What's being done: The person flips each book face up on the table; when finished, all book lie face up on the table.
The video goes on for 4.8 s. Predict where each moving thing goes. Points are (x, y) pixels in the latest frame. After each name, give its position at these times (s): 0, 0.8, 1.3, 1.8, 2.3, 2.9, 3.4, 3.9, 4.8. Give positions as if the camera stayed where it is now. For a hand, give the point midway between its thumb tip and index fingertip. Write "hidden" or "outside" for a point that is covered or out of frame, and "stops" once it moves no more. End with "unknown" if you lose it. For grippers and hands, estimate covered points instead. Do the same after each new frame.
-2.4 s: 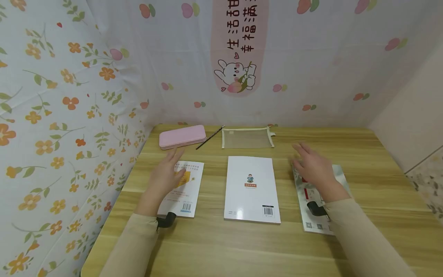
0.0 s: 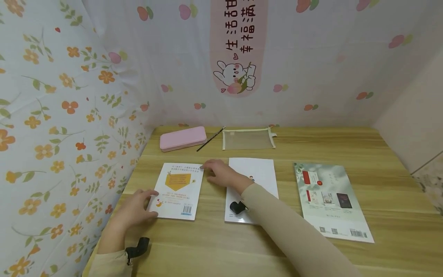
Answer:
small white book with orange bear cover: (176, 190) (178, 191) (177, 191) (177, 191) (181, 182) (179, 172) (178, 163) (179, 164) (183, 181)
left hand: (159, 206) (158, 207) (157, 207) (156, 208) (158, 202) (147, 184) (143, 177) (141, 175) (152, 188)
right hand: (206, 173) (208, 174) (206, 173) (206, 172) (212, 165) (216, 159) (218, 156) (216, 154) (213, 171)

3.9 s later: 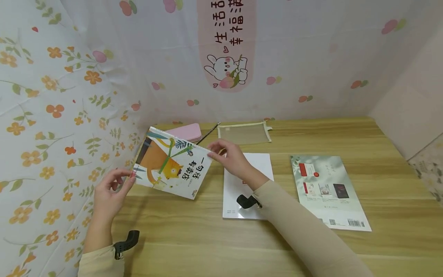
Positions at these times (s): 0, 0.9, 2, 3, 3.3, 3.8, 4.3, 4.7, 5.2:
small white book with orange bear cover: (172, 163) (178, 180) (179, 188) stops
left hand: (134, 177) (146, 189) (151, 194) (165, 170) (166, 173) (166, 173) (162, 176) (160, 183) (157, 190)
right hand: (210, 152) (208, 169) (211, 176) (208, 203) (206, 209) (206, 206) (210, 196) (213, 187) (213, 177)

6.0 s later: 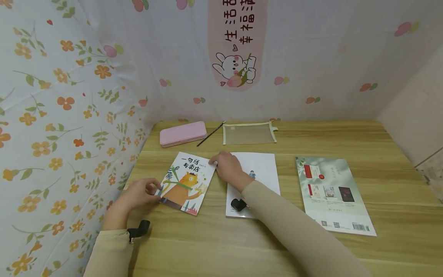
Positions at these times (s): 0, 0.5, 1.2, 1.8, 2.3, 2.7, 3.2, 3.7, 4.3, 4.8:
left hand: (163, 196) (164, 199) (175, 190) (194, 188) (213, 194) (223, 198) (233, 206) (234, 208) stops
right hand: (216, 165) (214, 161) (217, 167) (241, 171) (255, 178) (266, 171) (281, 161) stops

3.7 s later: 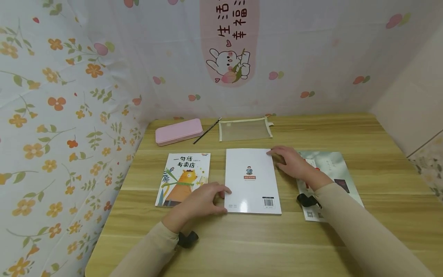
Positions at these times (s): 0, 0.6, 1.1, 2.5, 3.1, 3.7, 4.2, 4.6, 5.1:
book with red floral cover and white back: (251, 179) (251, 180) (251, 180) (244, 165) (244, 159) (244, 156) (243, 162) (246, 173) (249, 179)
left hand: (231, 204) (231, 205) (230, 207) (210, 183) (208, 178) (208, 178) (209, 181) (214, 188) (221, 200)
right hand: (274, 158) (272, 157) (275, 157) (282, 147) (284, 142) (286, 140) (280, 146) (279, 153) (277, 156)

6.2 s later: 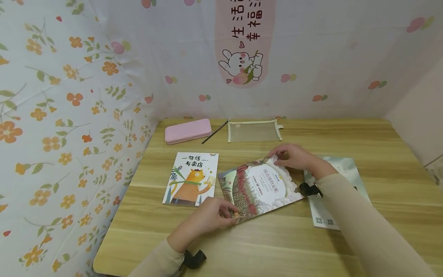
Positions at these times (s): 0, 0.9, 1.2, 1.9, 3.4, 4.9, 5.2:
left hand: (240, 218) (225, 185) (224, 179) (226, 179) (226, 195) (236, 207) (242, 202)
right hand: (274, 161) (287, 177) (292, 189) (297, 196) (292, 174) (282, 159) (296, 164)

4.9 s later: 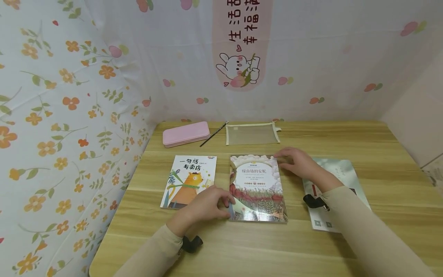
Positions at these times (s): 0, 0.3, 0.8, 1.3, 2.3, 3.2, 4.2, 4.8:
left hand: (234, 210) (240, 205) (254, 203) (271, 205) (310, 209) (315, 218) (317, 224) (315, 226)
right hand: (280, 161) (295, 167) (321, 172) (335, 169) (353, 169) (354, 171) (359, 166) (361, 161)

